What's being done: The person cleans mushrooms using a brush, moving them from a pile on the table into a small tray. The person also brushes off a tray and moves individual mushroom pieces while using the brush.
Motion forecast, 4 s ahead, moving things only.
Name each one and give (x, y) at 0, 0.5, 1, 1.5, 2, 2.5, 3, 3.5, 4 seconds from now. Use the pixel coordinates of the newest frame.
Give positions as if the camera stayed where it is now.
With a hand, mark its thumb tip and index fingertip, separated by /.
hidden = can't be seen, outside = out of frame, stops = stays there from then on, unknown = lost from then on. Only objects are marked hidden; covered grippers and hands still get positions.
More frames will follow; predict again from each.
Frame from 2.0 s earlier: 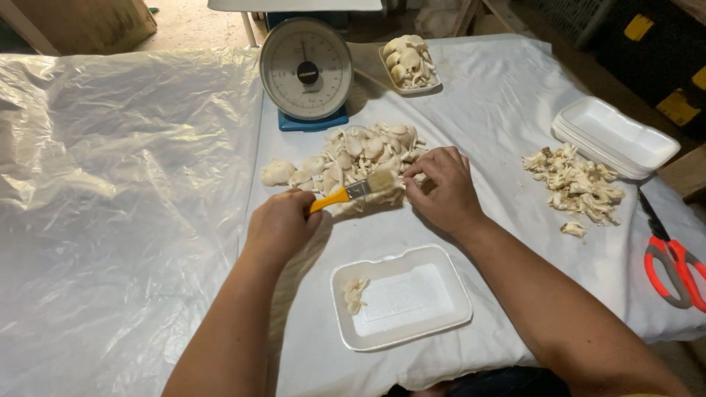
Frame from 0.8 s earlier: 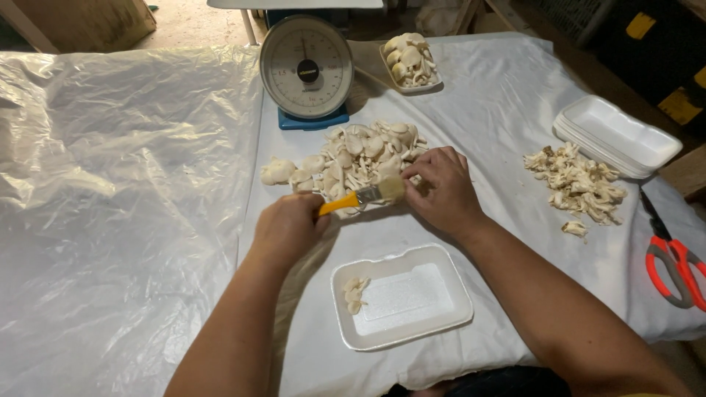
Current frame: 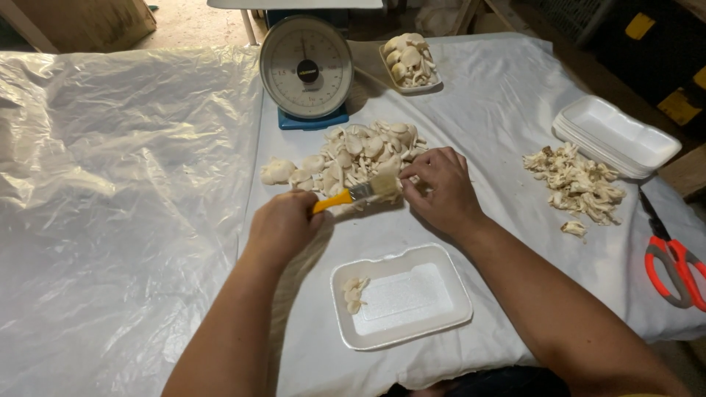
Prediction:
yellow-handled brush: (351, 194) (352, 198) (348, 197) (330, 190) (341, 195) (325, 191) (327, 195) (328, 196) (330, 201)
small white oyster mushroom: (398, 181) (399, 184) (399, 183) (389, 176) (392, 184) (385, 205) (357, 281) (355, 295) (360, 311)
left hand: (324, 218)/(318, 216) (323, 219)/(318, 219) (321, 219)/(316, 217) (307, 213)/(300, 214) (314, 215)/(308, 216) (301, 214)/(294, 215) (301, 214)/(296, 219) (303, 216)/(299, 214) (304, 219)/(297, 221)
right hand: (407, 181)/(402, 179) (405, 181)/(401, 179) (405, 182)/(402, 178) (406, 180)/(403, 178) (404, 182)/(399, 179) (390, 205)/(389, 201) (358, 274)/(360, 274) (356, 292)/(364, 290) (384, 236)/(378, 231)

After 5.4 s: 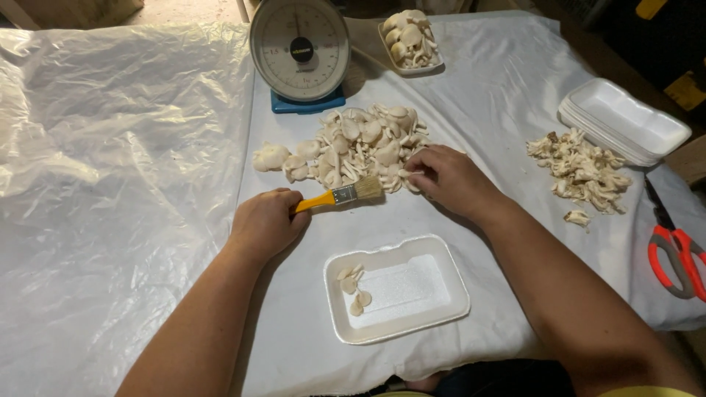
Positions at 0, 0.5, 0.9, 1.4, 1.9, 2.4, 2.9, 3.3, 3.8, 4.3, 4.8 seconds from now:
small white oyster mushroom: (410, 175) (398, 182) (394, 183) (392, 188) (395, 189) (396, 190) (394, 184) (393, 184) (356, 280) (358, 298) (367, 299)
right hand: (409, 180)/(410, 169) (408, 181)/(406, 178) (405, 184)/(403, 178) (399, 190)/(398, 182) (400, 191)/(399, 184) (402, 188)/(402, 185) (405, 184)/(405, 183) (403, 185)/(401, 184) (359, 276)/(362, 278) (350, 302)/(350, 298) (395, 213)/(389, 203)

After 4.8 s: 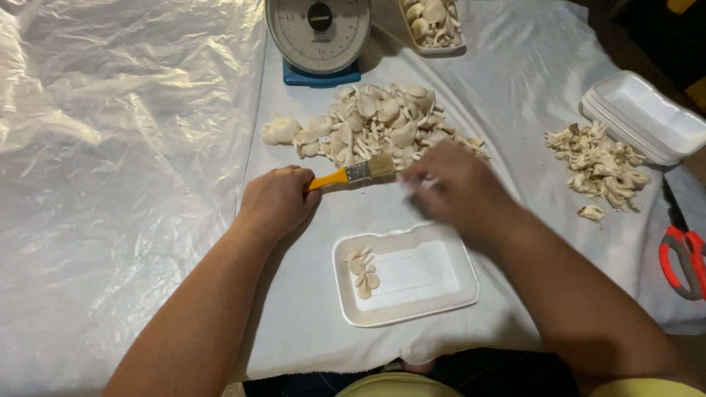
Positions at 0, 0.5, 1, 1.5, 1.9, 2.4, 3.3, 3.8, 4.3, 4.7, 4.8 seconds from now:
yellow-handled brush: (346, 174) (347, 174) (346, 174) (347, 175) (347, 177) (358, 185) (355, 180) (358, 182) (359, 183) (344, 172) (349, 176)
small white oyster mushroom: hidden hidden (442, 152) (414, 161) (410, 159) (412, 171) (412, 171) (411, 175) (411, 176) (408, 165) (409, 166)
left hand: (314, 194)/(310, 192) (314, 193)/(310, 191) (314, 193)/(311, 191) (313, 193)/(310, 192) (315, 195)/(312, 193) (327, 199)/(323, 203) (324, 197)/(320, 195) (328, 198)/(324, 197) (327, 199)/(323, 198) (314, 192)/(311, 190) (317, 194)/(314, 193)
right hand: (410, 195)/(405, 185) (443, 172)/(444, 166) (440, 159)/(441, 148) (425, 159)/(418, 153) (423, 158)/(417, 152) (418, 171)/(413, 164) (417, 172)/(413, 166) (412, 177)/(409, 172) (412, 177)/(409, 171) (421, 167)/(416, 160) (419, 169)/(414, 161)

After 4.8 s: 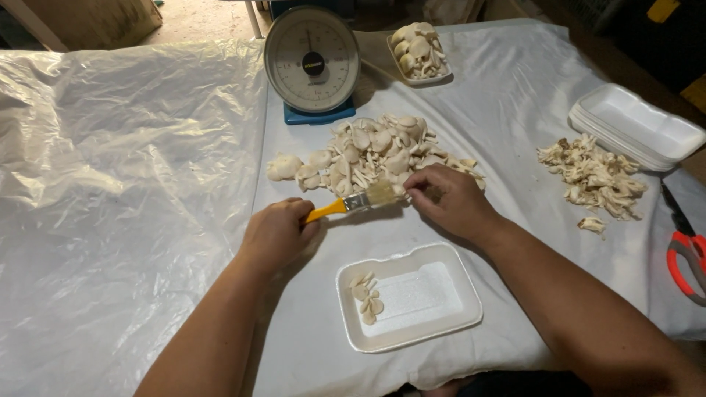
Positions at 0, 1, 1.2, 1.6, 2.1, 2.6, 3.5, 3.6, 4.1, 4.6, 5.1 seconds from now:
yellow-handled brush: (345, 205) (342, 205) (341, 204) (346, 203) (351, 216) (351, 216) (345, 211) (346, 210) (340, 206) (332, 200) (339, 204)
small white oyster mushroom: (402, 192) (399, 193) (400, 191) (401, 191) (400, 204) (400, 203) (368, 320) (369, 322) stops
left hand: (317, 224)/(313, 223) (314, 221)/(312, 221) (313, 222)/(311, 222) (319, 223)/(315, 222) (320, 230)/(319, 230) (320, 231)/(321, 230) (313, 227)/(313, 228) (313, 228)/(312, 227) (310, 224)/(306, 229) (301, 221)/(299, 227) (307, 223)/(307, 227)
right hand: (410, 193)/(405, 187) (413, 194)/(407, 189) (413, 192)/(407, 188) (412, 193)/(406, 189) (406, 201)/(401, 197) (404, 202)/(399, 198) (370, 314)/(373, 316) (372, 313)/(374, 315) (403, 184)/(400, 178) (402, 197)/(401, 191) (408, 185)/(412, 183)

